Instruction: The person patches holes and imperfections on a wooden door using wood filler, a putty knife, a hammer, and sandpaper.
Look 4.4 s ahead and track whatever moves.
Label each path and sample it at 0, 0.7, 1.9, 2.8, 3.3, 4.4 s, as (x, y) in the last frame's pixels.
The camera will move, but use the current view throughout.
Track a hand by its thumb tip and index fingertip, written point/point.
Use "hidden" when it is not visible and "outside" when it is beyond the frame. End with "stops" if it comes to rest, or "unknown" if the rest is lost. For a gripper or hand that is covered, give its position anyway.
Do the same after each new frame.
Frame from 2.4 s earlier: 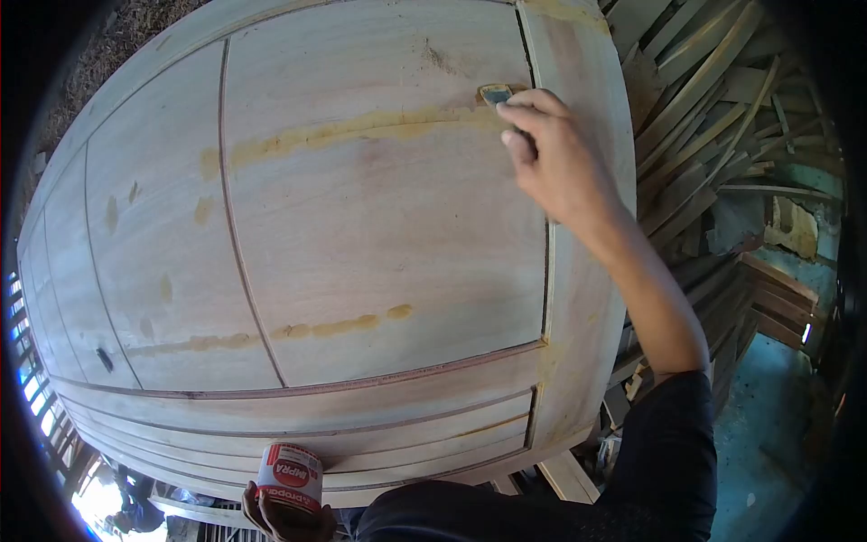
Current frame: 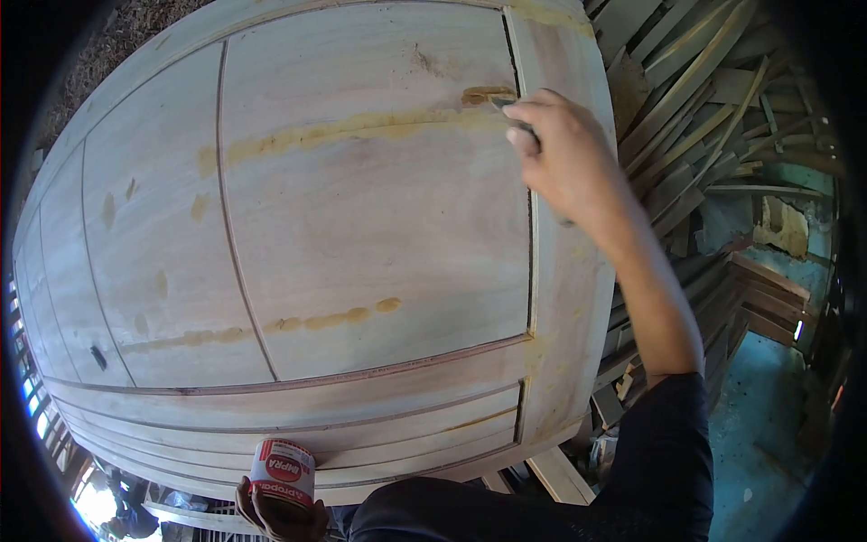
putty knife: (515, 118) (494, 98) (484, 131) (535, 114) (524, 83) (439, 513)
right hand: (523, 138)/(517, 125) (535, 101)/(514, 99) (513, 128)/(514, 128) (552, 134)/(540, 119) (546, 111)/(536, 106) (428, 518)/(413, 496)

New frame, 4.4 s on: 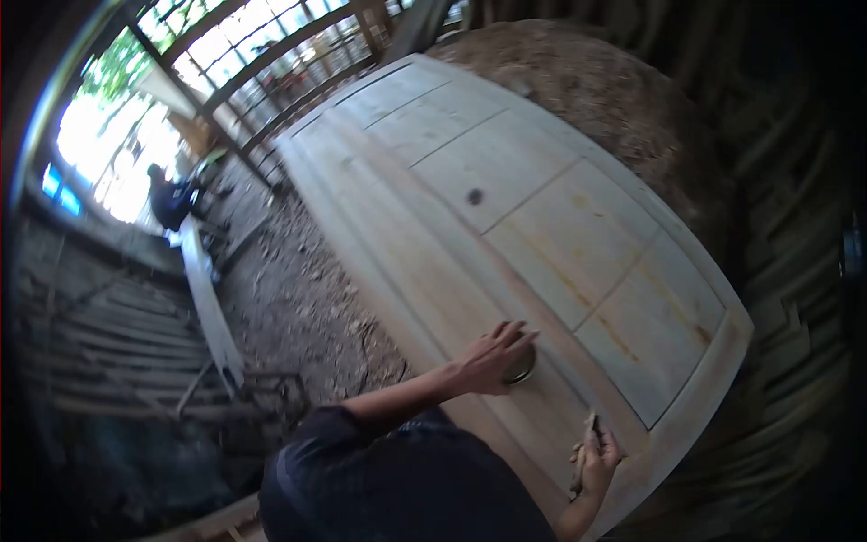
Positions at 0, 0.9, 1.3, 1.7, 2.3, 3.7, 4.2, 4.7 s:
putty knife: (589, 440) (390, 325) (403, 339) (412, 337) (430, 388) (434, 395) (502, 337) (500, 335)
left hand: (509, 387)/(536, 332) (352, 296)/(388, 309) (346, 287)/(388, 310) (348, 273)/(388, 314) (368, 266)/(390, 310) (371, 266)/(392, 307) (366, 269)/(389, 303) (380, 315)/(394, 278)
right hand: (591, 432)/(591, 419) (397, 344)/(399, 330) (405, 341)/(409, 344) (401, 359)/(404, 352) (416, 394)/(433, 390) (418, 398)/(435, 397) (496, 349)/(514, 340) (504, 355)/(525, 340)

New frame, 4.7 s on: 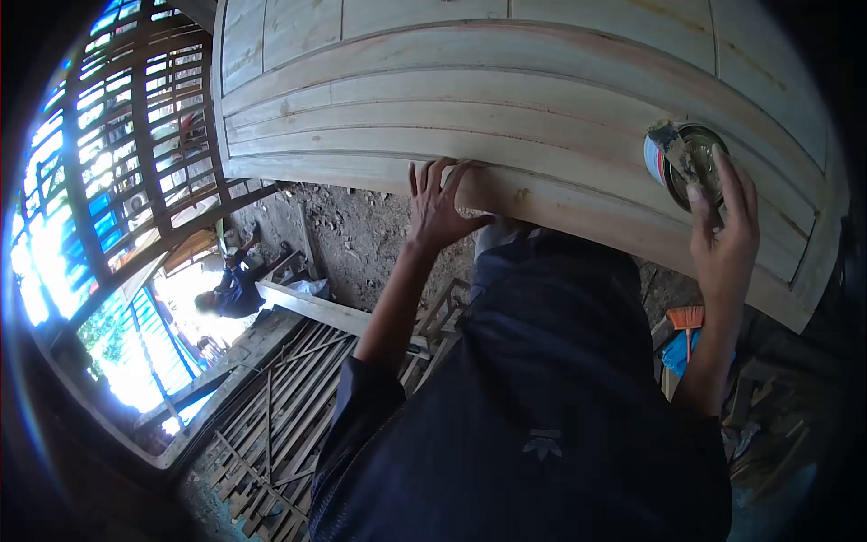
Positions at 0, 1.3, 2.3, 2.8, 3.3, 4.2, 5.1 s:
putty knife: (679, 154) (767, 180) hidden hidden hidden hidden hidden
left hand: (489, 211)/(463, 160) (461, 305)/(461, 313) (512, 361)/(523, 360) (613, 333)/(627, 328) (554, 347)/(569, 336) (510, 348)/(503, 328) (476, 370)/(503, 375)
right hand: (702, 185)/(716, 147) (762, 202)/(777, 194) (318, 312)/(324, 291) (334, 370)/(338, 358) (410, 441)/(407, 432) (463, 331)/(462, 329) (491, 410)/(494, 407)

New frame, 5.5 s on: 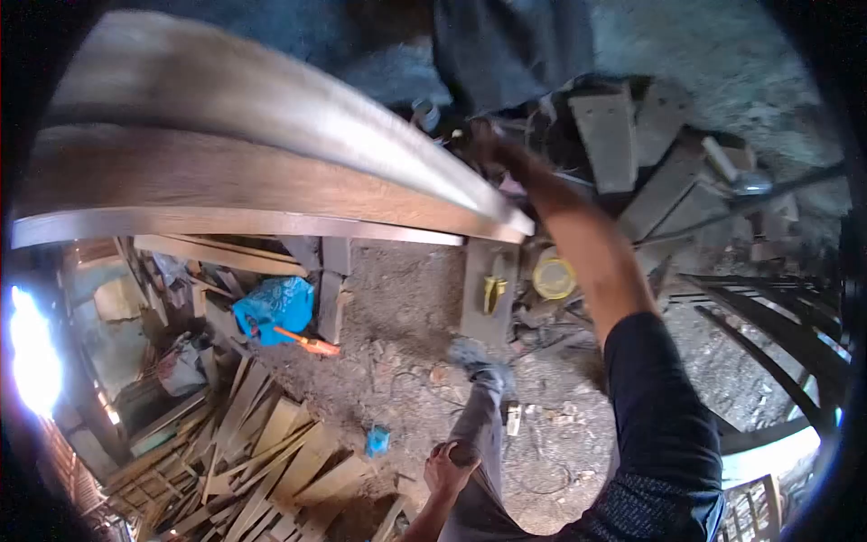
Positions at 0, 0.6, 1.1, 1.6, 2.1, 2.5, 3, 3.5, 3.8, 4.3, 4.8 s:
open red and white tin can: (433, 126) (433, 126) (433, 126) (425, 120) (416, 111) (405, 99) (598, 184) (527, 447) (514, 460) (487, 474) (504, 489)
small grey cylindrical container: (425, 115) (425, 115) (480, 133) hidden hidden hidden (487, 147) hidden hidden hidden hidden
left hand: (478, 461)/(455, 441) (462, 449)/(438, 437) (466, 449)/(450, 436) (457, 433)/(439, 424) (452, 424)/(435, 412) (462, 437)/(448, 426) (497, 468)/(475, 449) (498, 473)/(519, 437) (499, 476)/(493, 441) (473, 493)/(475, 469) (486, 509)/(490, 489)
right hand: (459, 147)/(452, 131) (454, 131)/(452, 117) (494, 126)/(493, 120) (419, 160)/(415, 146) (403, 134)/(402, 120) (423, 133)/(430, 126) (586, 246)/(580, 237) (547, 480)/(557, 482) (553, 484)/(548, 480) (586, 342)/(587, 330) (576, 330)/(575, 317)

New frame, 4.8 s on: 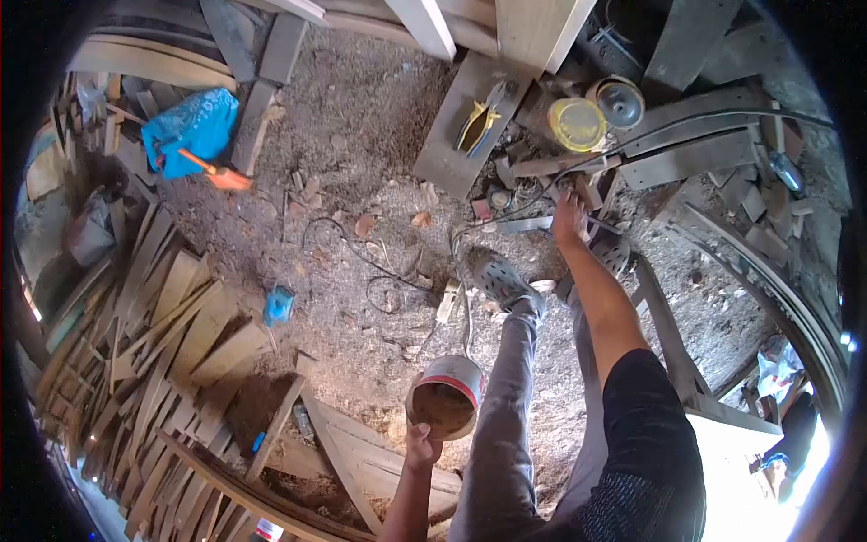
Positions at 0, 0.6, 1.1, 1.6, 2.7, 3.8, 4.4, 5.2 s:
open red and white tin can: (444, 398) (436, 436) (359, 540) outside outside stops
claw hammer with wooden handle: (587, 194) (580, 243) (650, 233) hidden outside outside outside outside
left hand: (418, 425)/(422, 394) (409, 456)/(417, 421) outside/(345, 526) outside outside outside outside outside
right hand: (557, 213)/(561, 197) (583, 249)/(588, 258) (616, 250)/(658, 249) (619, 408)/(622, 375) outside outside outside outside

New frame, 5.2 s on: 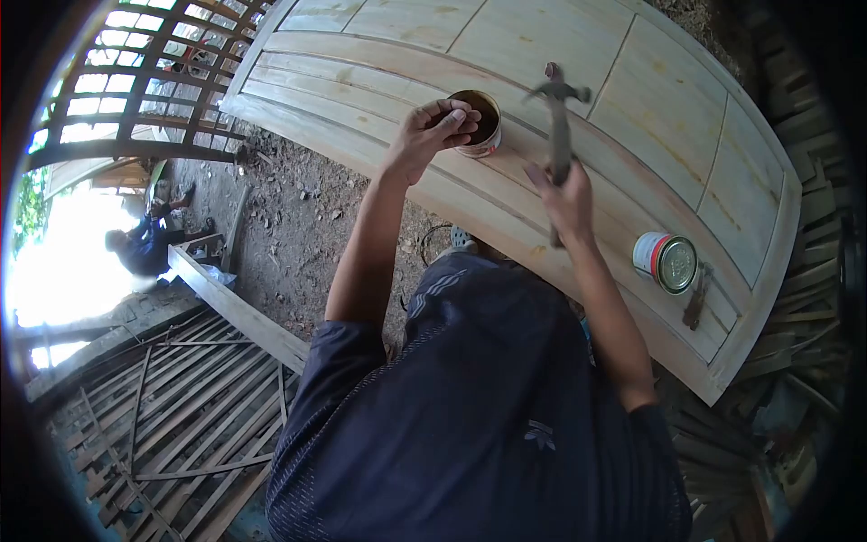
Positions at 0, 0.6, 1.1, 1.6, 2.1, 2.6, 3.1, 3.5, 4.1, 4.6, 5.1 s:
open red and white tin can: (477, 125) (505, 104) (604, 90) (602, 109) stops
claw hammer with wooden handle: (559, 138) (548, 72) (649, 90) (656, 177) (638, 210) (630, 209) (621, 216) (619, 216) (614, 216) (612, 215) (620, 218)
left hand: (461, 112)/(469, 108) (383, 153)/(390, 152) (491, 183)/(488, 178) (514, 207)/(511, 200) (516, 207)/(511, 200) (510, 200)/(506, 195) (513, 203)/(507, 196) stops
right hand: (527, 166)/(549, 169) (531, 102)/(551, 96) (631, 90)/(638, 100) (633, 191)/(639, 210) (618, 230)/(623, 244) (610, 232)/(618, 243) (603, 240)/(611, 249) (601, 241)/(610, 251) (598, 243)/(606, 251) (599, 241)/(607, 249) (606, 243)/(614, 251)

